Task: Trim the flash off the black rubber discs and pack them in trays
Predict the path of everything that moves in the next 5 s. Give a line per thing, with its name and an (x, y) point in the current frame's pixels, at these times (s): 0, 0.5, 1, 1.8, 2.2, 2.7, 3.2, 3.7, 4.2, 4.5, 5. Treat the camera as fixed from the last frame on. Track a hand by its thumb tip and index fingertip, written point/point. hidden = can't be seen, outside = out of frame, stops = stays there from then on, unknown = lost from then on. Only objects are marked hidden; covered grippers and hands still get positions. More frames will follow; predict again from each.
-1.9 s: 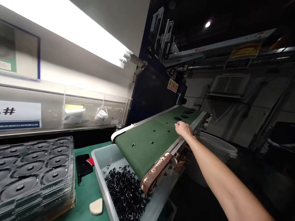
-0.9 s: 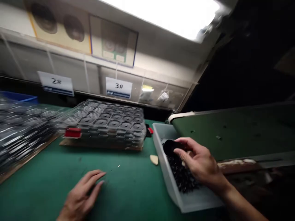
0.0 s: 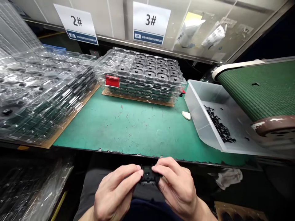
black rubber disc: (147, 174) (134, 173) (124, 175) (126, 173) (124, 178) (128, 176) (124, 170) (122, 169) (128, 183) (120, 169) (122, 169)
cream wedge-shaped sponge: hidden (152, 186) (150, 175) (138, 174) (137, 166) (132, 167) (129, 174) (120, 175) (112, 173) (119, 169) (114, 164)
left hand: (130, 180)/(142, 172) (128, 189)/(132, 159) (114, 186)/(119, 154) (115, 173)/(123, 154) (112, 164)/(123, 156) (113, 163)/(124, 157) (108, 163)/(119, 154) (102, 162)/(114, 154) (110, 163)/(121, 174) (99, 160)/(115, 155) (102, 157)/(115, 159)
right hand: (160, 174)/(154, 172) (148, 164)/(143, 172) (145, 171)/(153, 149) (141, 176)/(137, 184) (139, 174)/(136, 178) (135, 176)/(127, 171) (131, 172)/(126, 173) (123, 174)/(117, 174) (118, 175)/(111, 170) (121, 169)/(119, 170) (117, 167)/(111, 162)

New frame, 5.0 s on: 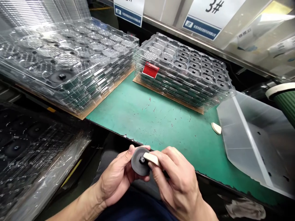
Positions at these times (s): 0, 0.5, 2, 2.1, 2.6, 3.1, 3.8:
black rubber disc: (141, 161) (141, 150) (142, 156) (143, 158) (143, 167) (140, 176) (145, 154)
cream wedge-shaped sponge: (152, 159) (151, 163) (160, 159) (154, 173) (157, 159) (145, 165) (149, 164)
left hand: (136, 146)/(148, 152) (134, 145)/(141, 137) (137, 156)/(140, 139) (137, 154)/(141, 140) (138, 154)/(147, 150) (138, 154)/(144, 162) (144, 163)/(143, 142)
right hand: (156, 163)/(148, 156) (154, 162)/(152, 168) (160, 163)/(156, 168) (159, 168)/(155, 171) (159, 163)/(160, 168) (152, 171)/(151, 170) (152, 164)/(152, 176)

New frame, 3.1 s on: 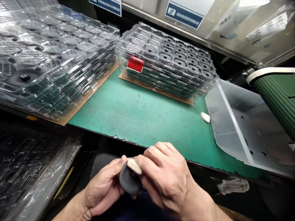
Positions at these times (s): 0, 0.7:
black rubber disc: (131, 178) (135, 155)
left hand: (128, 155)/(135, 163) (133, 165)/(133, 142)
right hand: (141, 171)/(141, 170) (141, 165)/(143, 177)

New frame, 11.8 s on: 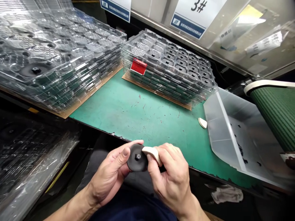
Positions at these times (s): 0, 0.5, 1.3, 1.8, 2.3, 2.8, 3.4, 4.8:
black rubber disc: (137, 158) (133, 150) (136, 164) (130, 172) (132, 166) (133, 162) (133, 160) (130, 149)
cream wedge-shaped sponge: (152, 153) (146, 160) (146, 154) (131, 165) (135, 159) (140, 154) (136, 152) (139, 161)
left hand: (131, 146)/(141, 143) (126, 146)/(132, 136) (130, 146)/(144, 146) (132, 144)/(142, 161) (130, 144)/(140, 158) (129, 142)/(143, 153) (129, 140)/(141, 147) (122, 144)/(130, 134)
right hand: (152, 159)/(149, 163) (146, 163)/(142, 166) (149, 156)/(145, 157) (142, 163)/(135, 159) (140, 159)/(136, 157) (144, 158)/(141, 159) (141, 154)/(137, 155) (143, 156)/(141, 162)

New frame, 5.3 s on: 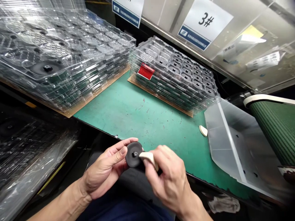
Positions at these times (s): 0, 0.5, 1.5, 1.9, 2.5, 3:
black rubber disc: (134, 154) (135, 155) (135, 156) (137, 146) (138, 153) (146, 158)
cream wedge-shaped sponge: (148, 158) (150, 157) (145, 151) (142, 156) (142, 174) (151, 180)
left hand: (129, 146)/(136, 138) (130, 146)/(136, 139) (130, 149)/(137, 143) (137, 160)/(134, 136) (135, 147)/(137, 138) (147, 149)/(146, 143)
right hand: (150, 159)/(150, 168) (151, 157)/(152, 166) (145, 160)/(145, 166) (144, 159)/(140, 167) (144, 155)/(135, 159) (153, 161)/(144, 168)

